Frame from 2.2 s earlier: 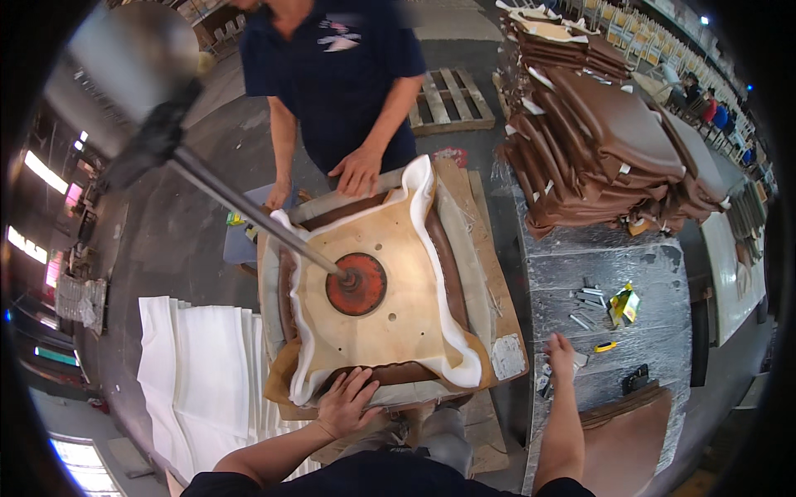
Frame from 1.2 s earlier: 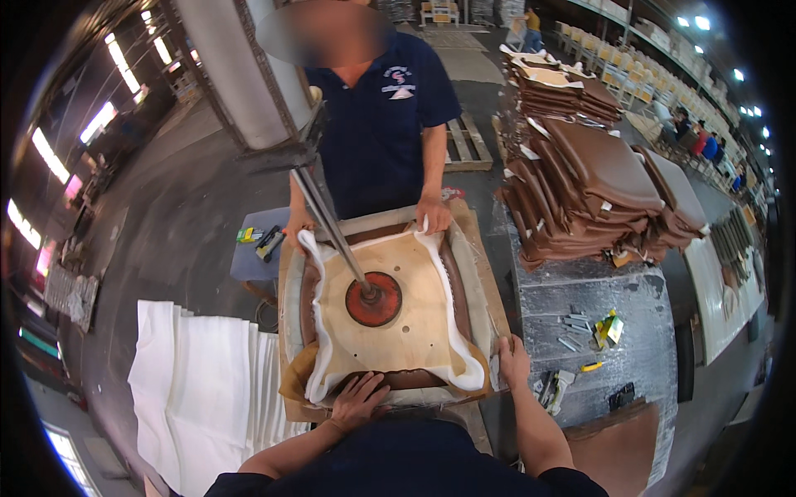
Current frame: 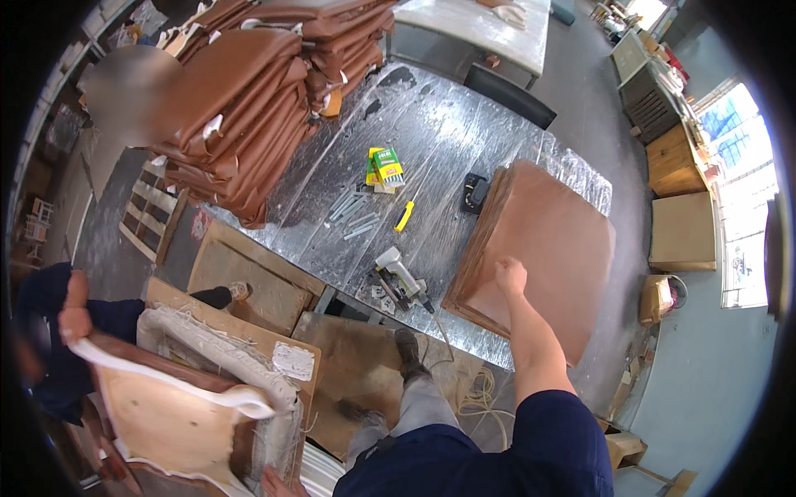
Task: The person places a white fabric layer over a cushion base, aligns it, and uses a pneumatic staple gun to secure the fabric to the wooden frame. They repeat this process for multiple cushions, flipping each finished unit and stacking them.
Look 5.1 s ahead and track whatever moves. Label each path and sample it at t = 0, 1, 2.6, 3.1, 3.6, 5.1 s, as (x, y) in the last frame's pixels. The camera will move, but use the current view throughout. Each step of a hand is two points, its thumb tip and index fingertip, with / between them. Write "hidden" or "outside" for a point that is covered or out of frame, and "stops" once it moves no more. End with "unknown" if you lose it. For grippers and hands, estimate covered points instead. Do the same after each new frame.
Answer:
brown leather sheet with tan backing: (545, 257) (521, 242) (525, 273) (508, 289) (475, 316) (468, 388)
square padded seat mold on wooden board: (224, 391) (223, 411) (218, 396) (223, 409) stops
left hand: (294, 475)/(266, 460) (296, 465)/(272, 456) (290, 376)/(259, 375) (306, 386)/(277, 369) (317, 413)/(292, 396) (212, 360)/(187, 352)
right hand: (495, 259)/(497, 258) (496, 217)/(493, 220) (662, 244)/(664, 242) unknown

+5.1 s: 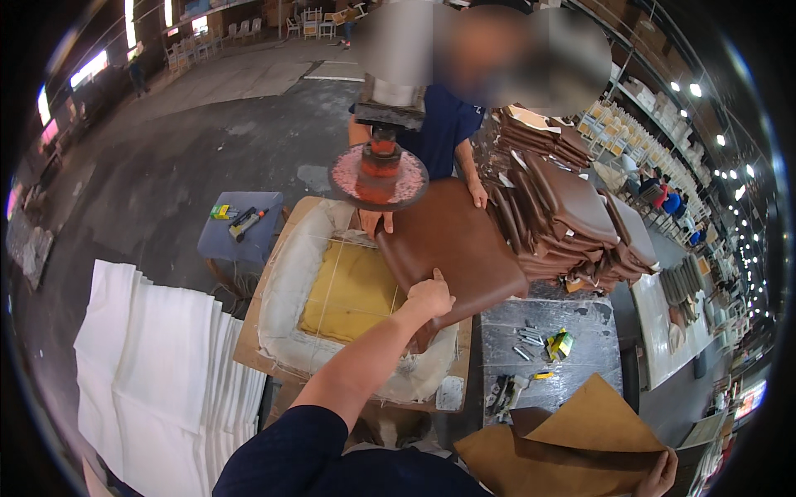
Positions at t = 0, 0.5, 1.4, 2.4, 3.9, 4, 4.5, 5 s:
brown leather sheet with tan backing: (575, 445) (588, 432) (578, 408) (563, 415) (431, 413) (415, 428) (334, 399) (304, 407)
left hand: (454, 299)/(434, 270) (445, 283)/(421, 257) (453, 372)/(449, 351) (434, 389)/(432, 364) (318, 431)/(319, 424) (282, 452)/(282, 443) (264, 407)/(268, 396) (115, 382)/(131, 378)
right hand: (666, 450)/(668, 448) (664, 427)/(665, 426) (659, 390)/(657, 386) (636, 397)/(638, 392) (540, 343)/(535, 326) (548, 368)/(543, 353) (395, 386)/(371, 332) (458, 360)/(452, 355)

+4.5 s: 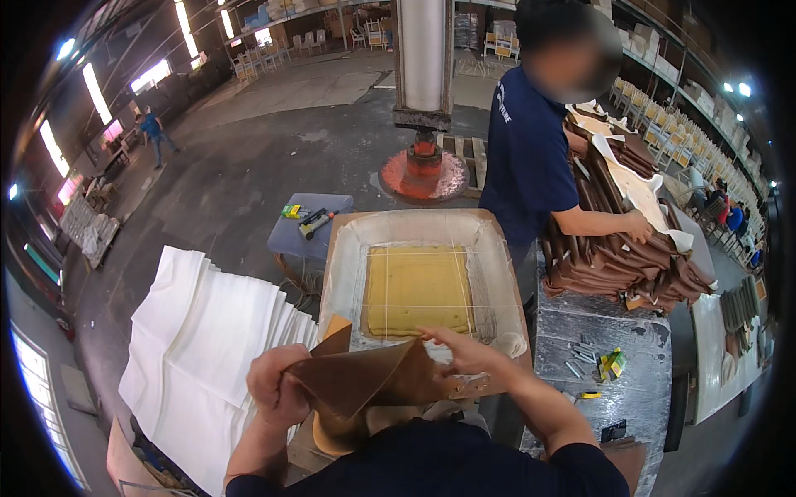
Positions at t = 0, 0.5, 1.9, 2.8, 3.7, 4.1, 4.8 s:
brown leather sheet with tan backing: (367, 379) (334, 382) (429, 317) (421, 300) stops
left hand: (293, 366)/(300, 360) (165, 327)/(181, 329) (301, 274)/(311, 278) (372, 382)/(348, 383) (339, 390)/(338, 389) (343, 383)/(344, 376) (347, 387)/(345, 379)
right hand: (433, 379)/(417, 325) (496, 358)/(491, 353) (524, 218)/(518, 216) (521, 285)/(525, 286) (524, 307)/(523, 305) (528, 312)/(529, 315) (532, 312)/(532, 315)

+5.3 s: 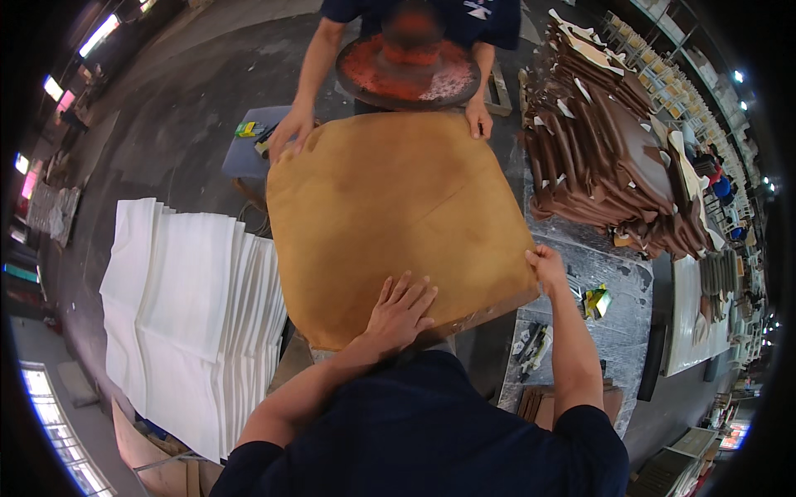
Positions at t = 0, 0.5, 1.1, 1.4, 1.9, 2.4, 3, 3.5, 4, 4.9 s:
brown leather sheet with tan backing: (398, 230) (398, 227) (382, 228) (358, 215) stops
plywood seat board with white padding: (195, 276) (195, 276) (195, 276) (195, 276) (195, 276) (203, 282) (173, 236) (114, 231) (142, 224) (211, 213)
left hand: (427, 318)/(430, 288) (431, 322)/(434, 292) (409, 312)/(403, 280) (223, 335)/(223, 335) (205, 317)/(194, 301) (216, 317)/(211, 296) (152, 292)/(144, 273) (60, 237)/(61, 232) (48, 285)/(58, 277) (143, 298)/(155, 273)
right hand: (523, 249)/(525, 252) (461, 302)/(469, 289) (440, 320)/(442, 310) (364, 337)/(372, 328) (297, 362)/(302, 357) (301, 374)/(304, 367) (285, 369)/(289, 365) (258, 363)/(263, 358) (161, 360)/(157, 346) (279, 274)/(258, 254)

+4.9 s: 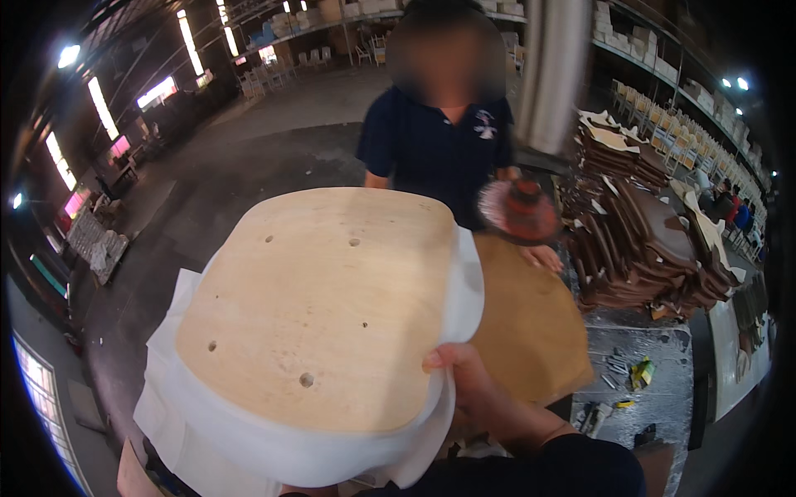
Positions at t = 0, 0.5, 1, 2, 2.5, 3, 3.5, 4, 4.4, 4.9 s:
plywood seat board with white padding: (321, 308) (434, 302) (471, 285) (470, 323) (472, 323) (472, 326) (467, 322) (475, 317) (483, 308) (536, 294)
left hand: (268, 371)/(273, 351) (368, 342)/(366, 320) (392, 331)/(393, 309) (421, 368)/(403, 358) (426, 385)/(411, 373) (393, 365)/(392, 381) (386, 365)/(386, 380) (416, 364)/(395, 379) (413, 362)/(400, 377) (376, 349)/(400, 367)
right hand: (430, 359)/(400, 346) (554, 308)/(525, 304) (571, 275)/(553, 280) (550, 326)/(561, 304) (554, 332)/(557, 319) (552, 334)/(565, 324) (551, 332)/(558, 323) (554, 328)/(568, 315) (572, 313)/(562, 298) (662, 298)/(647, 288)

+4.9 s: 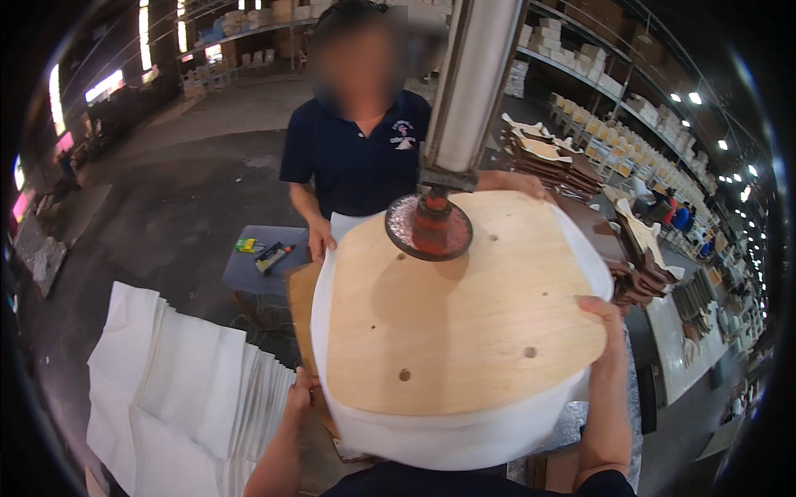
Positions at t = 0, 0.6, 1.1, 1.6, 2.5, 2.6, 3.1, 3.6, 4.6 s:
plywood seat board with white padding: (454, 304) (668, 333) (680, 385) (648, 368) (421, 312) (410, 310) (384, 316) (391, 321) (400, 335)
left hand: (301, 361)/(327, 379) (630, 334)/(640, 256) (631, 406)/(634, 374) (588, 342)/(588, 336) (330, 352)/(333, 342) (320, 347)/(325, 340) (321, 377)/(323, 371) (335, 389)/(332, 386) (345, 400)/(328, 388)
right hand: (586, 305)/(571, 296) (746, 328)/(739, 310) (720, 361)/(719, 349) (683, 411)/(682, 398) (538, 323)/(526, 311) (525, 317)/(514, 305) (486, 318)/(479, 312) (486, 325)/(485, 319) (478, 347)/(491, 324)

